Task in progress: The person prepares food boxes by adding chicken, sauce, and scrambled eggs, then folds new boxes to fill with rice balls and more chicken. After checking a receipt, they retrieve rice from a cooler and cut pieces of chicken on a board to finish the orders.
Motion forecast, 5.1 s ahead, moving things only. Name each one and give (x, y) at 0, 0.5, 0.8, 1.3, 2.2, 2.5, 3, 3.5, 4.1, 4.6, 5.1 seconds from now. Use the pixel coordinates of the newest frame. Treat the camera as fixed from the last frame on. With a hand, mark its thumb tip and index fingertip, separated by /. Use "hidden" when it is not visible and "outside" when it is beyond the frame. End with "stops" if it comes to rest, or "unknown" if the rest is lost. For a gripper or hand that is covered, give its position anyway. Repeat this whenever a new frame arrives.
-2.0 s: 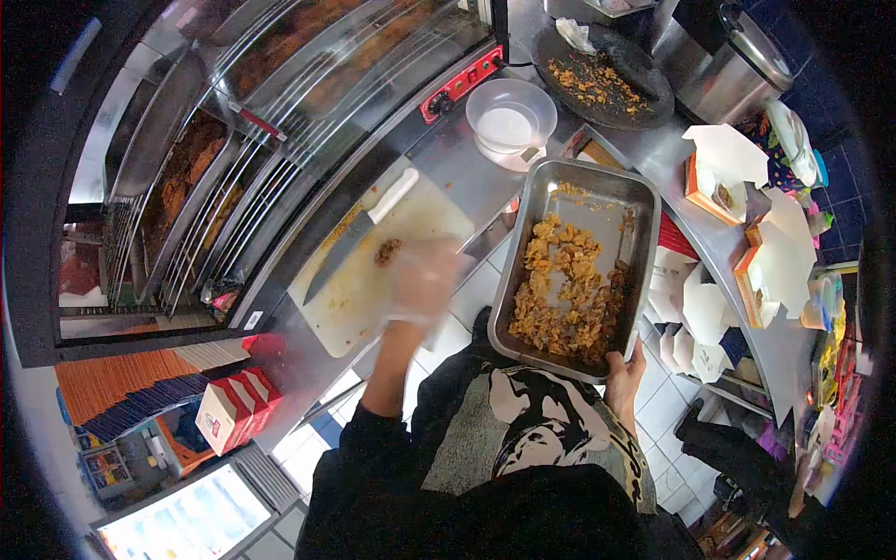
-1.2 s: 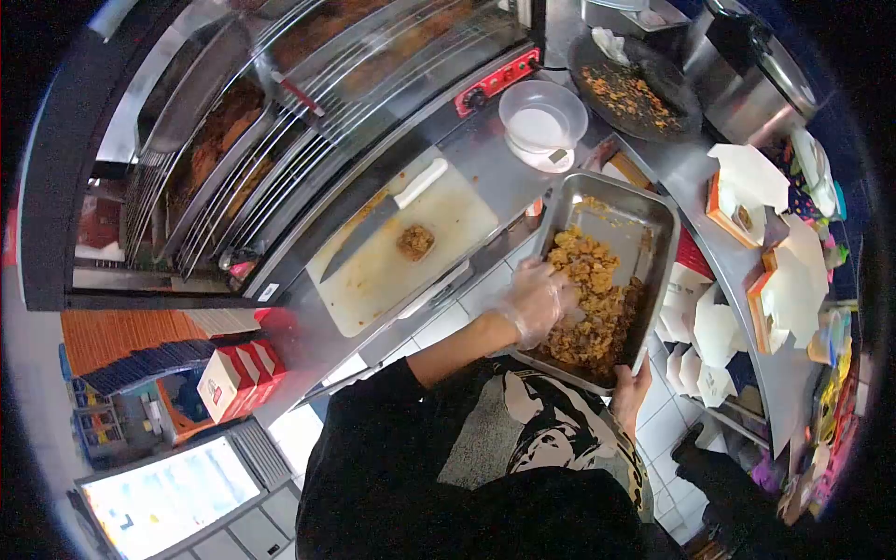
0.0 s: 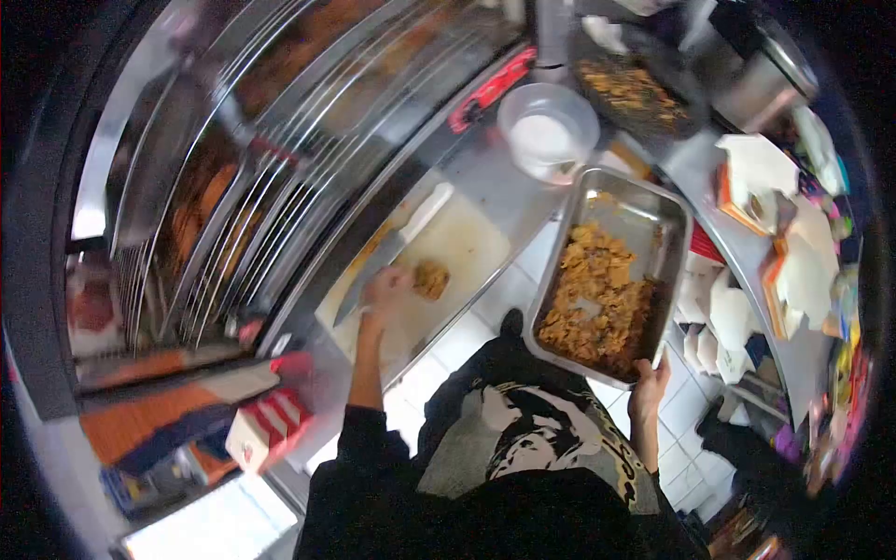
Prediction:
steel tray of fried chicken pieces: (609, 276) (732, 324) (775, 364) (809, 390) (823, 373) (824, 375) (822, 376) (818, 375) (821, 371) (817, 373) (816, 366)
small clear cup of chicken: (430, 279) (563, 230) (790, 231) (815, 249) (812, 269) stops
left hand: (406, 277)/(397, 265) (553, 212)/(546, 214) (797, 214)/(795, 214) (823, 235)/(820, 234) (850, 343)/(854, 345) (834, 369)/(833, 370) (847, 347)/(849, 343) (822, 307)/(821, 305) (838, 364)/(838, 364) (833, 374)/(836, 373) (815, 303)/(818, 297)
right hand: (635, 358)/(645, 333) (722, 390)/(729, 380) (755, 409)/(758, 406) (801, 413)/(800, 415) (814, 395)/(814, 396) (814, 403)/(815, 401) (812, 404)/(813, 403) (808, 405)/(809, 404) (812, 400)/(813, 397) stops

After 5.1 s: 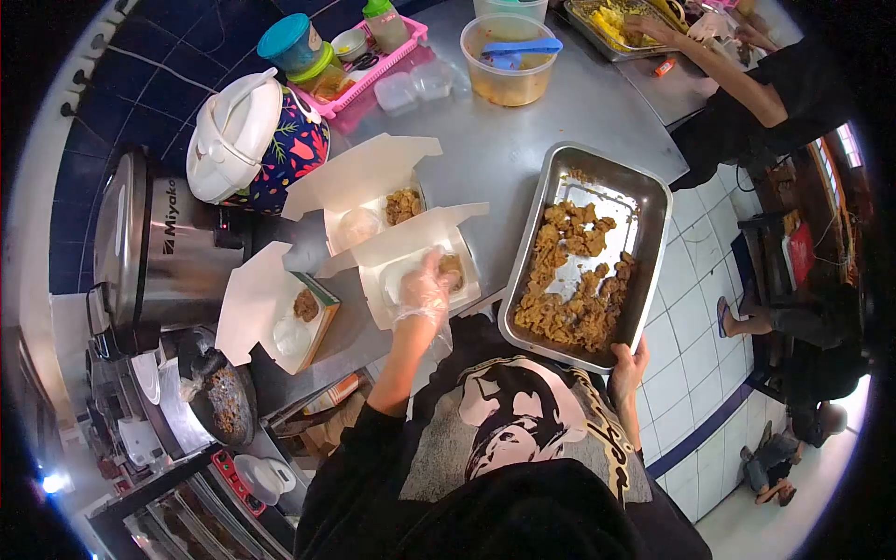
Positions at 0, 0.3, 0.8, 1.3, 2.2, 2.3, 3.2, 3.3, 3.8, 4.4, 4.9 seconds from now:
left hand: (445, 275)/(439, 252) (454, 268)/(450, 252) (450, 272)/(450, 257) (572, 306)/(573, 299) (445, 286)/(439, 273) (441, 285)/(441, 272) (540, 268)/(546, 264) (541, 255)/(547, 248) (564, 199)/(573, 186) (544, 203)/(542, 190) (438, 268)/(438, 256)

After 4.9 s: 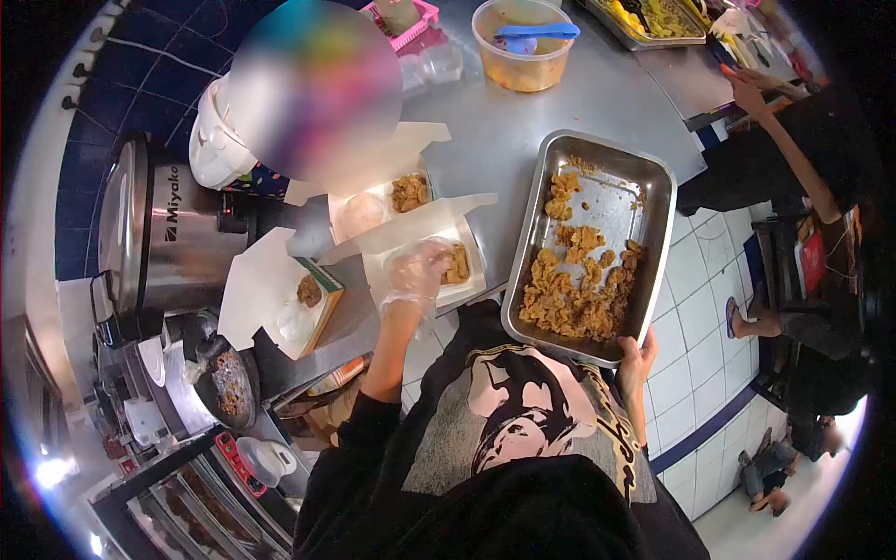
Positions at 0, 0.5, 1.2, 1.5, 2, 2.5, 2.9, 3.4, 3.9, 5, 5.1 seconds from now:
steel tray of fried chicken pieces: (588, 248) (601, 236) (353, 443) outside outside outside hidden hidden hidden hidden hidden
white paper receipt: hidden hidden hidden hidden outside outside outside (412, 232) (356, 33) hidden hidden
stack of clear plastic lids: (404, 73) (404, 73) (404, 73) (404, 73) (404, 73) (404, 73) (404, 73) (404, 73) (404, 73) (340, 166) (368, 197)
left hand: (442, 256)/(442, 244) (427, 257)/(424, 249) (389, 461)/(379, 449) (414, 554)/(413, 549) outside outside outside (300, 394)/(290, 384) (301, 240)/(286, 223) (319, 285)/(314, 267) (329, 299)/(326, 283)
right hand: (625, 334)/(629, 311) (633, 331)/(640, 305) (489, 522)/(480, 490) outside outside outside outside (445, 200)/(423, 179) (392, 64)/(364, 35) (276, 199)/(250, 145) (328, 219)/(303, 173)

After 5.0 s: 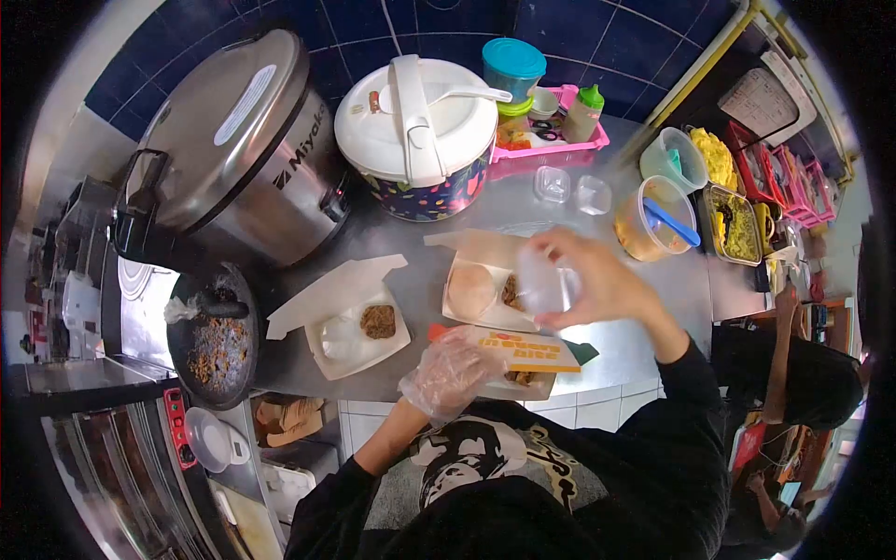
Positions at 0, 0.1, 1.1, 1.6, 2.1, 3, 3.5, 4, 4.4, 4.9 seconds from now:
stack of clear plastic lids: (546, 280) (522, 300) (550, 404) (519, 362) (518, 358) (379, 317) (368, 324) (615, 200) (557, 184) (555, 186)
clear square plastic lid: hidden hidden hidden hidden hidden (353, 333) (338, 341) (359, 332) (379, 321) (382, 320)
left hand: (484, 370)/(497, 358) (481, 384)/(494, 373) (481, 337)/(493, 329) (482, 330)/(486, 322) (477, 333)/(483, 327) (291, 372)/(282, 362) (306, 351)/(303, 340) (370, 346)/(362, 311) (389, 334)/(387, 300) (379, 345)/(387, 296)
right hand: (550, 310)/(541, 235) (528, 325)/(522, 268) (531, 433)/(540, 370) (513, 387)/(517, 339) (512, 386)/(520, 337) (369, 348)/(352, 305) (354, 354)/(335, 315) (550, 240)/(572, 166) (555, 194)/(551, 153) (538, 291)/(538, 281)

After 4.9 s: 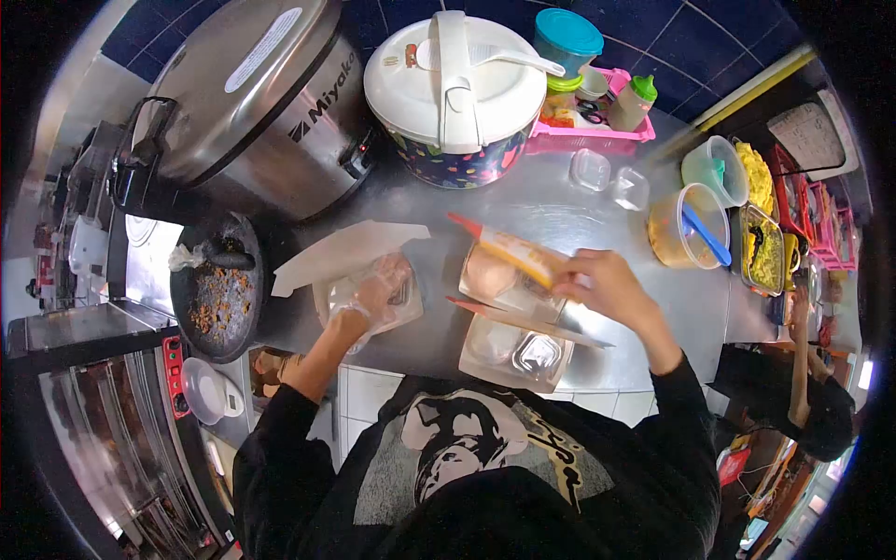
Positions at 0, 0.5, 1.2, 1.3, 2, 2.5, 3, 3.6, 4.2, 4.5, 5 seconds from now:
small clear cup of chicken: (539, 287) (539, 287) (539, 287) (539, 287) (539, 287) (539, 287) (539, 287) (553, 267) (626, 307) (731, 304) (747, 303)
paper meal box with green sides: (368, 294) (368, 294) (368, 294) (368, 294) (368, 294) (368, 294) (374, 290) (411, 238) (536, 293) (692, 297) (715, 302)
orange and white paper meal box: (514, 280) (518, 277) (518, 277) (518, 277) (518, 277) (518, 277) (518, 277) (530, 265) (612, 309) (725, 306) (742, 304)
paper meal box with orange lid: (517, 351) (517, 351) (517, 351) (517, 351) (517, 351) (517, 351) (520, 343) (605, 291) (661, 320) (747, 313) (766, 311)
white paper receipt: hidden hidden hidden hidden hidden hidden (564, 361) (633, 309) (679, 321) (753, 315) (729, 334)
clear square plastic lid: (537, 281) (538, 285) (535, 275) (544, 276) (544, 276) (544, 276) (544, 276) (551, 266) (625, 306) (730, 303) (747, 302)
clear square plastic lid: (536, 354) (536, 354) (536, 354) (536, 354) (532, 350) (531, 349) (538, 351) (620, 297) (667, 325) (748, 316) (765, 313)
clear square plastic lid: (396, 287) (395, 299) (396, 289) (396, 292) (398, 292) (398, 292) (416, 268) (437, 242) (608, 275) (660, 287) (713, 301)
left hand: (390, 312)/(404, 262) (407, 315)/(404, 269) (408, 302)/(404, 259) (409, 304)/(405, 266) (507, 379)/(516, 345) (488, 368)/(489, 346) (437, 261)/(423, 248) (492, 244)/(478, 225) (606, 296)/(600, 280) (732, 304)/(730, 289) (738, 330)/(738, 324)
right hand: (567, 282)/(568, 272) (540, 302)/(546, 277) (539, 287)/(542, 257) (555, 283)/(563, 265) (534, 373)/(539, 332) (534, 368)/(541, 334) (579, 348)/(581, 351) (654, 289)/(656, 293) (707, 312)/(708, 314) (776, 305)/(773, 310) (772, 338)/(772, 336)

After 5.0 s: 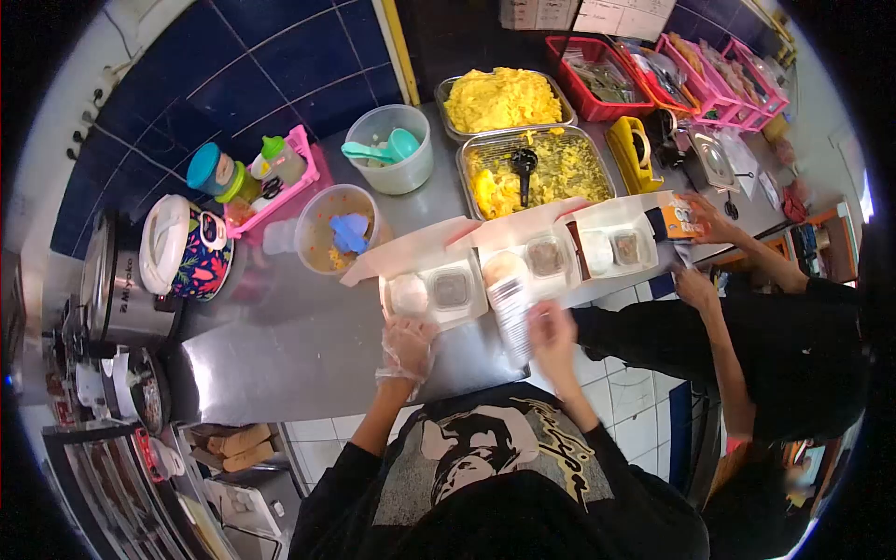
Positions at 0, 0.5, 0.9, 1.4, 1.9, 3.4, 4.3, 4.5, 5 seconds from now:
white paper receipt: (511, 319) (460, 358) stops
black serving scoop: (524, 168) (524, 168) (526, 164) (490, 171) (486, 206) (462, 285) (498, 215) (500, 218) (578, 202)
portion of scrambled egg: hidden hidden hidden hidden (481, 216) (429, 316) (429, 316) (429, 316) hidden
portion of scrambled egg: hidden hidden hidden hidden hidden hidden hidden (485, 206) (552, 174)
left hand: (435, 328)/(431, 320) (430, 336)/(428, 331) (429, 183)/(423, 166) (473, 197)/(481, 202) (476, 195)/(488, 200) (402, 186)/(413, 195) (478, 197)/(479, 197) (479, 189)/(491, 187) (475, 199)/(488, 186)
right hand: (538, 308)/(538, 305) (469, 327)/(474, 321) (511, 161)/(536, 161) (500, 168)/(489, 162) (493, 201)/(489, 197) (472, 280)/(470, 275) (499, 204)/(493, 202) (507, 194)/(499, 194) (581, 179)/(577, 179)

